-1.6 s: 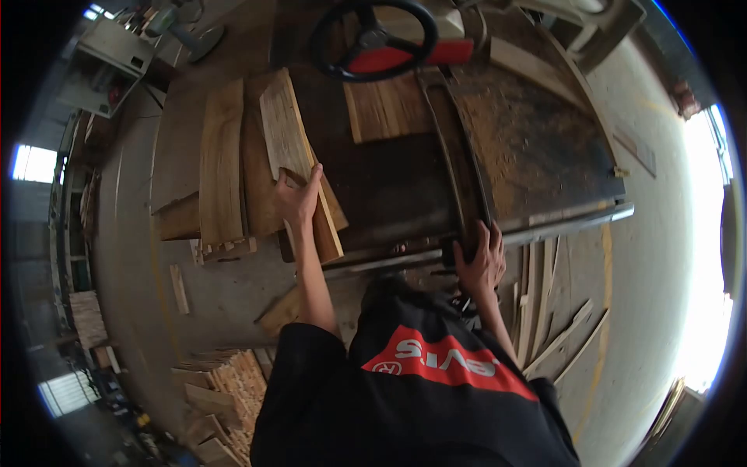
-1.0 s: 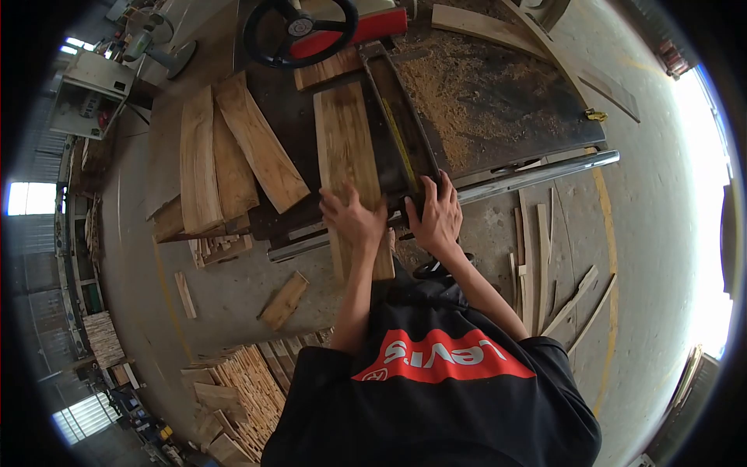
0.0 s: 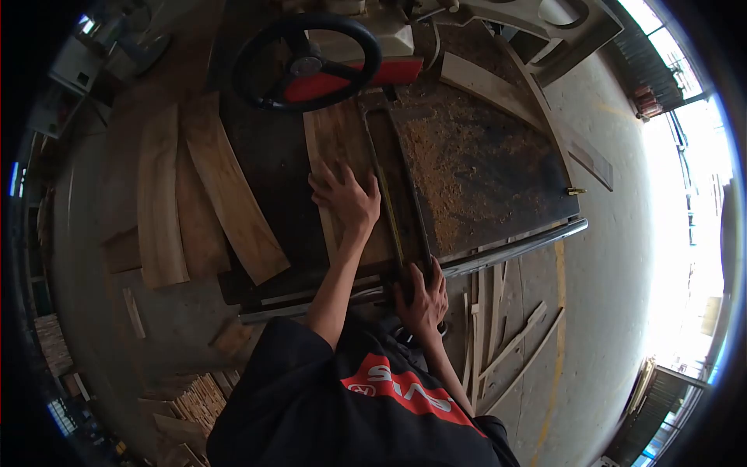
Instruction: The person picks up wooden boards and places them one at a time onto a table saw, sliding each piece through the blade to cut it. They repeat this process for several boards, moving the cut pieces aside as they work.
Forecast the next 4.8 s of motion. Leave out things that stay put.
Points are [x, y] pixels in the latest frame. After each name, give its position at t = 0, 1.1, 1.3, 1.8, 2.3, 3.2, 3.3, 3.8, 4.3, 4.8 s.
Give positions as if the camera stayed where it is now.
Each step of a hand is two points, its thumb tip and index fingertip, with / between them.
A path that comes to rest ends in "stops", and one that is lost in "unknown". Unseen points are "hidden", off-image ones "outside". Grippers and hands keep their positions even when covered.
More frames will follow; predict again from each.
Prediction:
narrow tan wooden board: [230, 193] [239, 200] [282, 235] [322, 294] [359, 205] [338, 146] [334, 139] stops
pale wooden board: [160, 196] [160, 196] [160, 196] [160, 196] [160, 196] [160, 196] [160, 196] [160, 196] [165, 212] [303, 286]
metal saw fence with handwheel: [396, 187] [396, 187] [396, 187] [396, 187] [396, 187] [396, 187] [396, 187] [396, 187] [396, 187] [402, 204]
left hand: [368, 175]/[338, 160] [276, 233]/[236, 229] [304, 273]/[282, 260] [317, 323]/[335, 297] [375, 250]/[357, 237] [369, 175]/[347, 164] [369, 168]/[343, 156] [194, 198]/[163, 195] [191, 235]/[158, 235] [269, 332]/[299, 299]

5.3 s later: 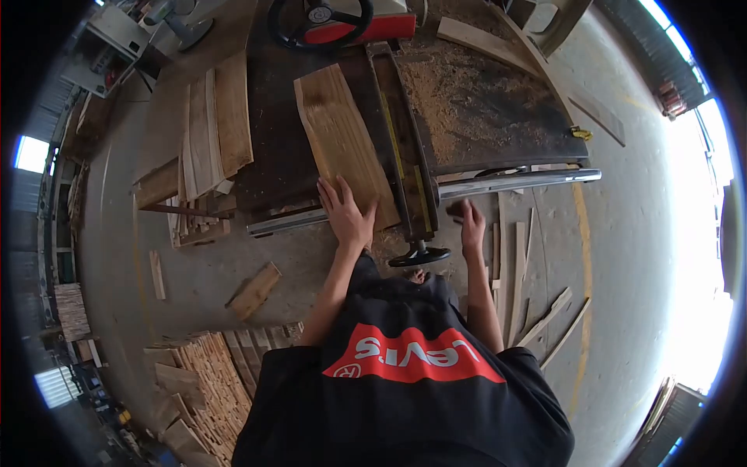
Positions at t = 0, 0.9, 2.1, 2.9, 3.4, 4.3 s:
pale wooden board: [343, 146] [351, 86] [326, 56] hidden hidden hidden
light rough-edged wooden board: [204, 134] [204, 134] [212, 124] [362, 142] [361, 120] [324, 58]
left hand: [374, 195]/[339, 178] [370, 109]/[346, 94] [218, 145]/[223, 154] [382, 195]/[339, 170] [378, 161]/[335, 138] [320, 78]/[287, 75]
right hand: [461, 201]/[450, 202] [463, 228]/[441, 241] [458, 234]/[451, 243] [451, 226]/[438, 240] [453, 225]/[439, 244] [460, 238]/[453, 241]

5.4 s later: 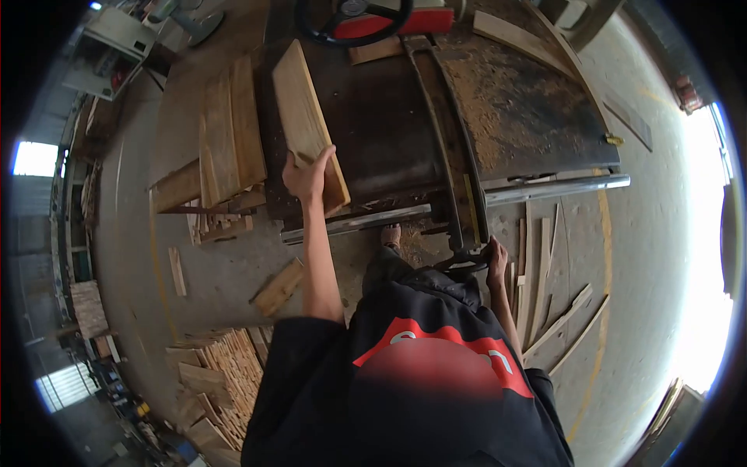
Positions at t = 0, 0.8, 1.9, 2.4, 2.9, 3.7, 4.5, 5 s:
broad brown wooden board: [307, 123] [397, 145] [405, 139] [403, 141] [400, 132] [388, 88] [382, 69] [382, 69]
brown bark-edged wooden board: hidden hidden [216, 138] [216, 138] [216, 138] [216, 138] [216, 143] [309, 140]
metal saw fence with handwheel: [451, 140] [448, 143] [442, 142] [441, 145] [440, 144] [443, 146] [463, 150] [453, 142]
left hand: [330, 151]/[303, 152] [426, 194]/[390, 173] [426, 196]/[396, 171] [425, 197]/[392, 173] [422, 187]/[390, 163] [404, 104]/[373, 88] [252, 160]/[216, 161] [329, 158]/[277, 162]
right hand: [494, 236]/[483, 242] [490, 234]/[477, 241] [504, 236]/[489, 253] [500, 236]/[489, 254] [502, 237]/[491, 255] [504, 237]/[496, 253] [504, 242]/[498, 248] [499, 237]/[494, 247]

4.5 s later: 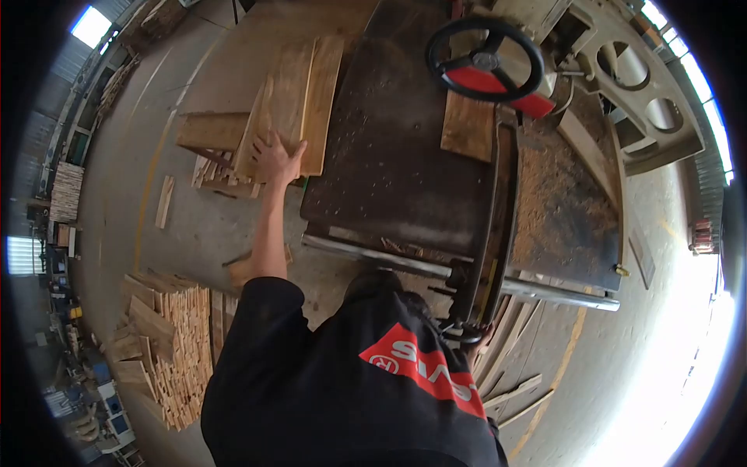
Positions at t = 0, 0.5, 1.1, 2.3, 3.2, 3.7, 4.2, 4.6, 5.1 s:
brown bark-edged wooden board: [277, 111] [384, 167] [402, 210] [448, 249] [452, 233] [436, 228] [525, 231] [429, 207] [452, 208]
metal saw fence with handwheel: [496, 228] [493, 218] [489, 214] [485, 214] [489, 208] [487, 214] [469, 258] [482, 213] [483, 213]
left hand: [305, 146]/[267, 129] [392, 192]/[338, 169] [439, 286]/[411, 232] [438, 289]/[412, 260] [422, 251]/[466, 238] [408, 217]/[463, 225] [463, 249]/[493, 178] [450, 192]/[412, 183] [444, 271]/[422, 228]
right hand: [495, 321]/[487, 324] [493, 316]/[484, 323] [490, 315]/[479, 316] [479, 313]/[478, 309] [487, 312]/[477, 307] [484, 317]/[482, 309] [477, 317]/[477, 309] stops

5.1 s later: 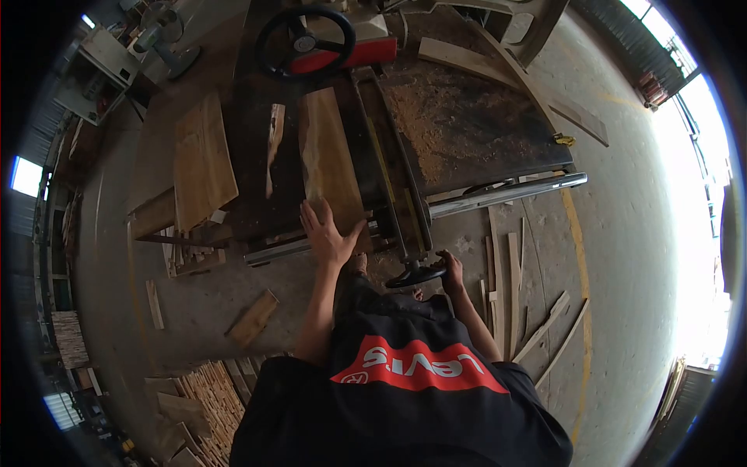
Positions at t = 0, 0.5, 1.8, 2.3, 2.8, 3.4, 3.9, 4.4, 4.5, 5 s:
brown bark-edged wooden board: [330, 163] [345, 150] [326, 95] [326, 95] [326, 95] [326, 95] [326, 95] [326, 95] hidden hidden
very wide wooden board: [202, 161] [202, 161] [202, 161] [207, 167] [271, 189] [303, 236] [306, 206] [329, 203] [342, 197] [368, 190]
thin jagged wood scrap: [274, 142] [274, 142] [274, 142] [274, 142] [274, 142] [274, 142] [274, 142] [274, 142] [274, 142] [287, 162]
left hand: [363, 222]/[322, 195] [369, 193]/[338, 171] [234, 165]/[200, 153] [240, 181]/[228, 165] [298, 243]/[288, 214] [330, 306]/[324, 279] [339, 264]/[331, 235] [257, 194]/[251, 186] [267, 189]/[258, 181] [269, 207]/[267, 205]
right hand: [443, 251]/[435, 252] [437, 258]/[434, 252] [460, 259]/[454, 262] [459, 259]/[454, 261] [453, 253]/[444, 253] [450, 241]/[444, 242] [362, 272]/[351, 275] [365, 229]/[362, 223] [386, 227]/[383, 219] [403, 225]/[402, 217]

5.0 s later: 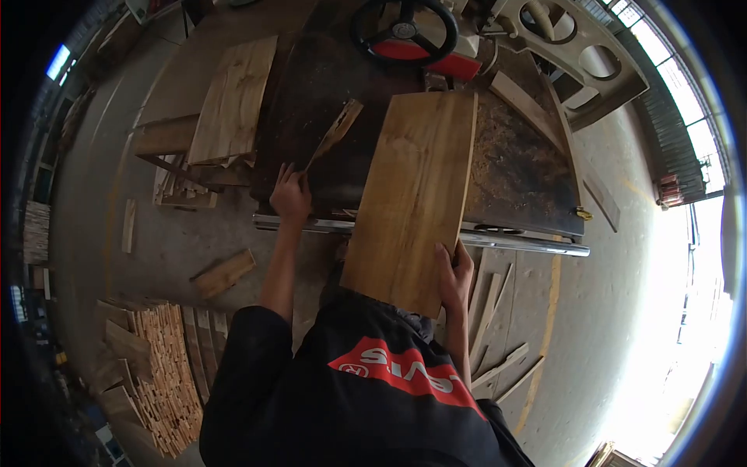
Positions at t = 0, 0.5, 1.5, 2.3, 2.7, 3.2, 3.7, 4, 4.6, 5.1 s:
very wide wooden board: [414, 198] [369, 174] [378, 159] [372, 181] [380, 157] [382, 123] [382, 78] [375, 69] stops
thin jagged wood scrap: [333, 135] [266, 221] hidden hidden hidden hidden hidden hidden hidden hidden
long pale wooden plank: hidden hidden hidden hidden [312, 13] [312, 13] [312, 13] [312, 7] [312, 26] [312, 124]
left hand: [301, 174]/[299, 172] [282, 259]/[237, 247] [350, 236]/[321, 206] [367, 285]/[356, 224] [365, 248]/[346, 196] [377, 197]/[357, 143] [366, 117]/[349, 91] [296, 35]/[277, 23] [310, 66]/[282, 50] [318, 214]/[275, 181]
right hand: [440, 245]/[439, 236] [395, 211]/[412, 197] [381, 225]/[408, 199] [400, 210]/[410, 192] [384, 211]/[402, 185] [387, 153]/[398, 136] [399, 109]/[397, 107] [398, 97]/[398, 98] [396, 136]/[396, 138] [480, 265]/[466, 265]

